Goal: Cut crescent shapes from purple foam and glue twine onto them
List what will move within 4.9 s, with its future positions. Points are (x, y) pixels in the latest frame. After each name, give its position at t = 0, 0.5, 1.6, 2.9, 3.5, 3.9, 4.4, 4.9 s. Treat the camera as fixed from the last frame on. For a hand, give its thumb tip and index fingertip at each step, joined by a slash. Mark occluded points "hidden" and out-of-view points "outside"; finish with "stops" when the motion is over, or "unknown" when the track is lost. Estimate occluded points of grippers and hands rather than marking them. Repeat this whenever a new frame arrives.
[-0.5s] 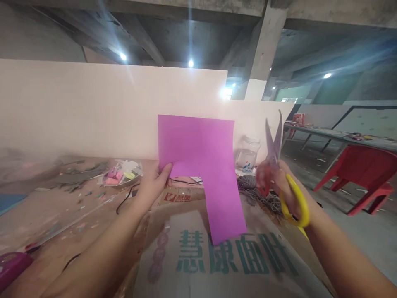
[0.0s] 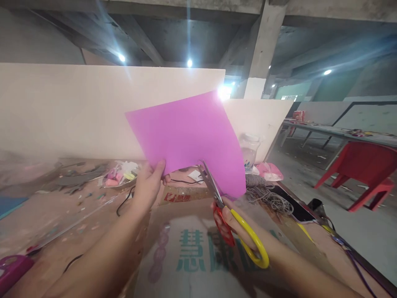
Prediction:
large purple foam sheet: (197, 139) (210, 143) (210, 142) (178, 133) (187, 135) (208, 145) (207, 147) (199, 141)
red and yellow scissors: (226, 211) (232, 208) (233, 207) (245, 220) (220, 241) (220, 241) (220, 241) (217, 236)
grey twine bundle: (264, 194) (264, 194) (264, 194) (264, 194) (259, 192) (249, 184) (264, 193) (264, 193)
left hand: (167, 160)/(165, 168) (179, 167)/(177, 177) (180, 168)/(176, 178) (161, 158)/(156, 168) (171, 163)/(165, 174) (179, 168)/(171, 181) (158, 156)/(155, 162) (151, 156)/(151, 163)
right hand: (223, 207)/(215, 215) (229, 202)/(220, 206) (224, 206)/(220, 201) (235, 230)/(235, 223) (228, 209)/(226, 197) (247, 189)/(246, 182) (247, 212)/(243, 213) (231, 233)/(221, 227)

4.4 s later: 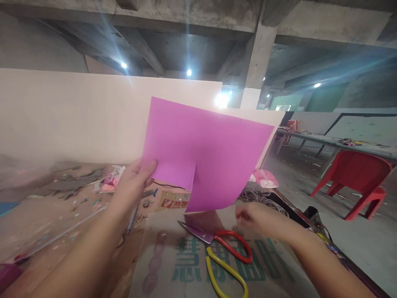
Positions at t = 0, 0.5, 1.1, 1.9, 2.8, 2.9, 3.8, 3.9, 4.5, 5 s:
large purple foam sheet: (205, 153) (197, 147) (178, 138) (220, 156) (230, 160) (230, 160) (225, 162) (223, 161) (217, 160) (218, 175)
red and yellow scissors: (217, 248) (214, 243) (203, 260) (232, 211) (236, 221) (237, 221) (236, 218) stops
left hand: (157, 162)/(154, 168) (151, 162)/(150, 168) (146, 158)/(147, 163) (183, 175)/(182, 180) (204, 193)/(207, 207) (207, 196)/(209, 211) (178, 182)/(161, 205) (177, 181)/(158, 202) (172, 175)/(164, 192) (178, 189)/(167, 205)
right hand: (243, 218)/(240, 219) (227, 240)/(218, 234) (218, 266)/(207, 254) (236, 203)/(223, 208) (235, 215)/(220, 210) (236, 216)/(221, 211) (236, 216)/(222, 211) (235, 216)/(222, 212) (230, 221)/(221, 213) (232, 219)/(220, 215)

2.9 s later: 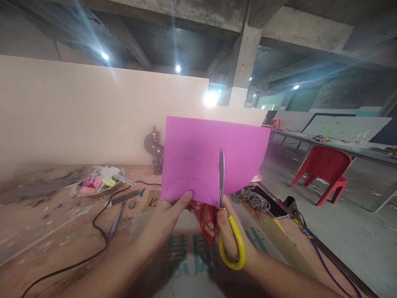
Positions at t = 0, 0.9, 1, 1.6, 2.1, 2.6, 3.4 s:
large purple foam sheet: (216, 156) (211, 157) (209, 157) (203, 156) (204, 170) (212, 172) (180, 195)
red and yellow scissors: (222, 214) (221, 210) (220, 210) (219, 208) (219, 210) (218, 208) (216, 203)
left hand: (193, 192)/(196, 206) (164, 179)/(146, 204) (162, 178)/(142, 201) (156, 172)/(149, 191) (164, 186)/(153, 203) (171, 200)/(154, 219) (155, 183)/(154, 187)
right hand: (221, 209)/(207, 206) (220, 209)/(208, 205) (219, 209)/(208, 207) (214, 214)/(208, 208) (216, 212)/(207, 209) (214, 212)/(207, 210) (208, 204)/(211, 206)

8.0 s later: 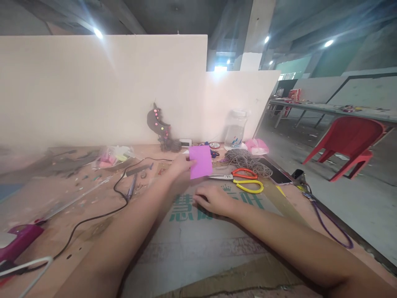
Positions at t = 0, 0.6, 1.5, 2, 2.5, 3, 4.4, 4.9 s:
small purple foam rectangle: (201, 161) (193, 169) (194, 169) (190, 162) (182, 158) (175, 140) (173, 145) (174, 146)
red and yellow scissors: (239, 179) (239, 179) (239, 179) (238, 182) (236, 183) (226, 162) (217, 181) (218, 182)
left hand: (199, 159)/(196, 157) (192, 169)/(189, 175) (191, 165)/(189, 171) (187, 160)/(184, 166) (178, 153)/(180, 160) (175, 147)/(174, 155) (184, 155)/(188, 157) (184, 155)/(188, 157)
right hand: (194, 198)/(200, 203) (208, 171)/(210, 177) (210, 169)/(214, 179) (242, 181)/(233, 176) (240, 183)/(232, 180) (219, 166)/(220, 158) (214, 180)/(204, 176) (216, 178)/(208, 178)

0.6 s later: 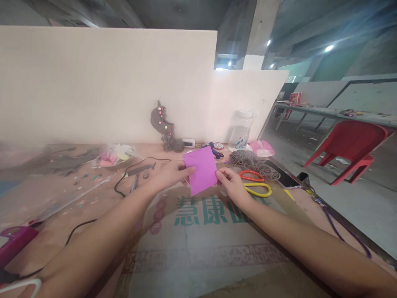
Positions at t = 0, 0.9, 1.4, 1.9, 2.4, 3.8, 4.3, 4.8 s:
small purple foam rectangle: (201, 170) (203, 169) (201, 162) (191, 158) (184, 138) (183, 143) stops
red and yellow scissors: (251, 182) (251, 182) (245, 185) (243, 185) (237, 163) (230, 184) stops
left hand: (198, 170)/(195, 176) (199, 165)/(196, 171) (196, 160)/(191, 167) (186, 153)/(186, 160) (183, 146)/(181, 155) (194, 154)/(197, 157) stops
right hand: (216, 172)/(217, 179) (220, 170)/(222, 180) (249, 184)/(239, 178) (247, 186)/(238, 182) (228, 168)/(228, 159) (227, 182)/(213, 178) (229, 180)/(217, 180) (227, 180)/(218, 180)

